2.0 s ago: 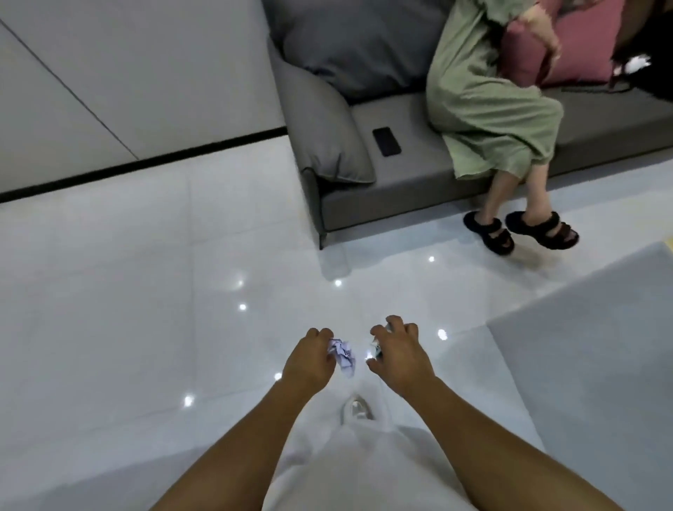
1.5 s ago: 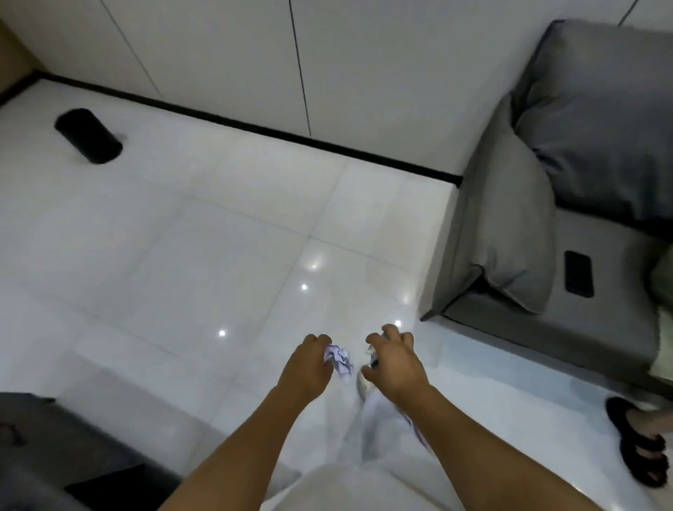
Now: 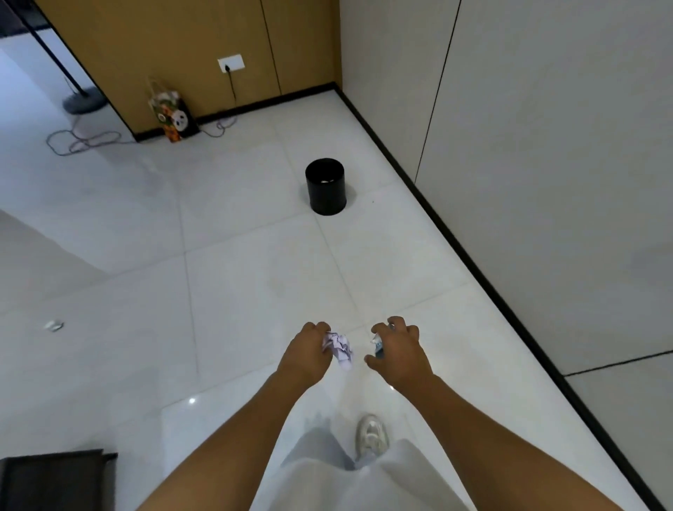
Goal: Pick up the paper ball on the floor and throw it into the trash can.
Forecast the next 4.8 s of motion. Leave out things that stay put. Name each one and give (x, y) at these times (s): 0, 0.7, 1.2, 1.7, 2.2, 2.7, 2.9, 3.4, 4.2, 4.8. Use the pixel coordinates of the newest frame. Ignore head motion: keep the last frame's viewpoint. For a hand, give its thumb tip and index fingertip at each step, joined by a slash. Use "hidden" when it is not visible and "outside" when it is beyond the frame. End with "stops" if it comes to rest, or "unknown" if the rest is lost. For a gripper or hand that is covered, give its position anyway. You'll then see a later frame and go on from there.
purple and white crumpled paper: (339, 348) (314, 199) (315, 147) (315, 151) (321, 171) (318, 170) (318, 170) (318, 170) hidden hidden
crushed teal and white paper cup: (377, 345) (336, 163) (336, 105) (325, 109) (327, 136) (314, 137) hidden hidden hidden hidden
left hand: (328, 344)/(327, 337) (301, 162)/(303, 163) (304, 107)/(305, 109) (303, 113)/(303, 116) (317, 144)/(313, 147) (302, 146)/(298, 150) (296, 133)/(293, 138) (264, 118)/(257, 126) (224, 278)/(218, 299) outside
right hand: (368, 352)/(373, 327) (330, 166)/(333, 157) (331, 107)/(334, 102) (320, 110)/(322, 106) (321, 137)/(323, 134) (313, 143)/(311, 141) (303, 129)/(299, 128) (270, 113)/(258, 116) (219, 268)/(199, 288) outside

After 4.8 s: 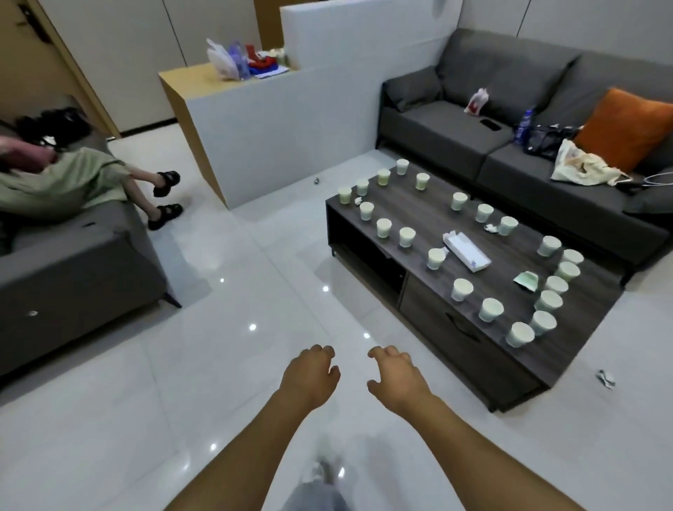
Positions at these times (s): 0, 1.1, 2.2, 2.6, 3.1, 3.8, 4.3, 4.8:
crushed green and white paper cup: (317, 181) (317, 181) (317, 181) (317, 181) (317, 181) (319, 171) (321, 163) (328, 115)
left hand: (337, 361)/(332, 349) (286, 147)/(285, 150) (303, 100)/(303, 103) (313, 100)/(312, 104) (314, 130)/(314, 132) (307, 175)/(306, 176) (317, 157)/(317, 158) (328, 110)/(330, 113)
right hand: (370, 376)/(370, 349) (306, 155)/(308, 151) (320, 103)/(323, 104) (329, 101)/(332, 102) (328, 131)/(331, 131) (317, 181)/(316, 177) (320, 162)/(324, 160) (325, 114)/(331, 112)

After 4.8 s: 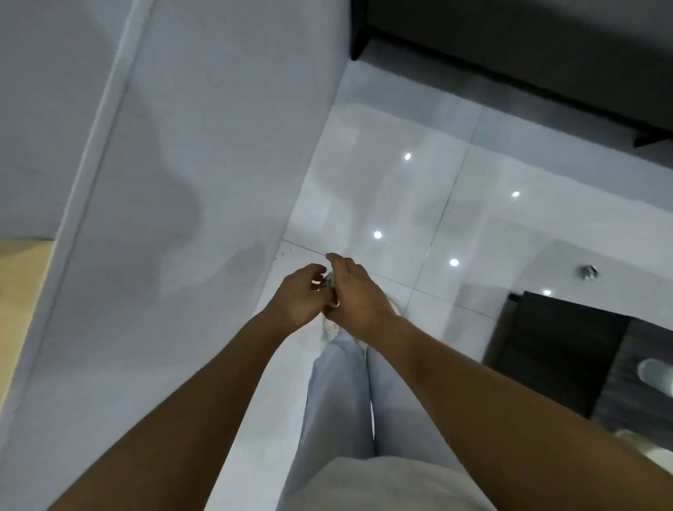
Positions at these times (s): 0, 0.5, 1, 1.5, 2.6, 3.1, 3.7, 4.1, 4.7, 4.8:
crushed green and white paper cup: (329, 281) (376, 268) (562, 173) outside outside outside outside outside outside outside
crushed whitish paper cup: (588, 273) (588, 273) (588, 273) (588, 273) (588, 273) (588, 273) (628, 268) outside outside outside
left hand: (332, 290)/(328, 269) (380, 295)/(392, 260) (582, 197)/(576, 152) outside outside outside outside outside outside outside
right hand: (325, 304)/(327, 253) (371, 303)/(389, 235) (613, 241)/(656, 198) outside outside (635, 263)/(638, 279) (633, 264)/(638, 274) outside outside outside

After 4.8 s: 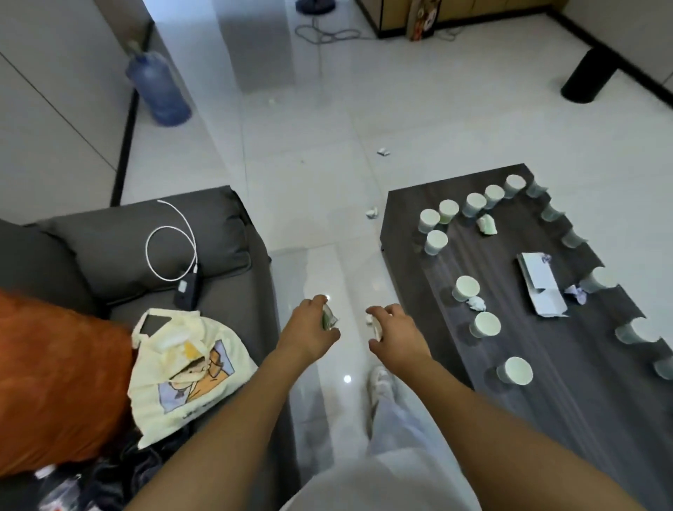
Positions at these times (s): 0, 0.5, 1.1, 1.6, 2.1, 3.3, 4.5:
crushed green and white paper cup: (329, 317) (351, 169) (330, 55) (381, 9) outside outside outside
crushed whitish paper cup: (374, 326) (388, 182) (363, 80) (405, 29) outside outside outside
left hand: (337, 327)/(326, 296) (357, 174)/(347, 158) (333, 57)/(332, 48) (381, 12)/(381, 10) outside outside outside
right hand: (371, 337)/(368, 305) (387, 187)/(382, 167) (357, 82)/(363, 71) (400, 29)/(407, 21) outside outside outside

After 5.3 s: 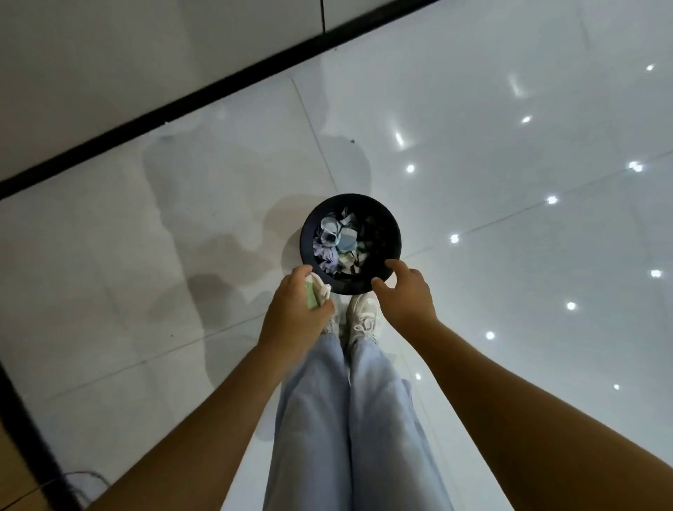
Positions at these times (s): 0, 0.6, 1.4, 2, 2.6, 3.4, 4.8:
crushed green and white paper cup: (316, 291) (376, 258) hidden hidden hidden hidden hidden
left hand: (333, 297)/(314, 266) (387, 298)/(380, 261) outside outside outside outside outside
right hand: (377, 275)/(388, 258) (426, 319)/(430, 292) outside outside outside outside outside

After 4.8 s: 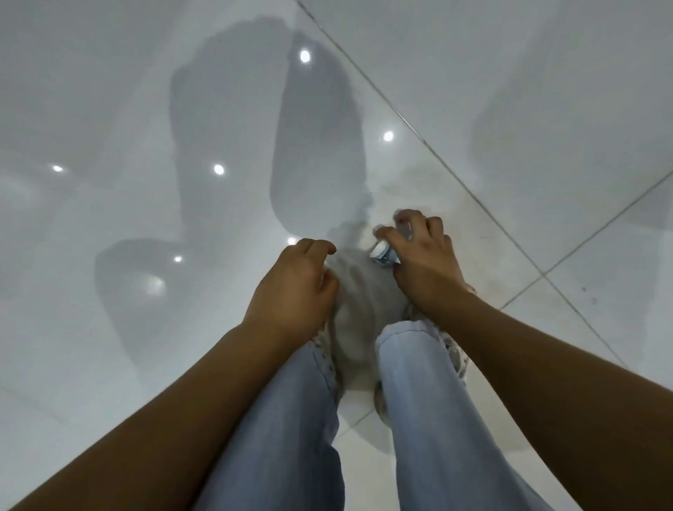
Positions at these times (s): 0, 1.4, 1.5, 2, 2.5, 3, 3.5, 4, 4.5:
flattened blue and white paper cup: (386, 251) hidden hidden hidden outside outside hidden hidden hidden

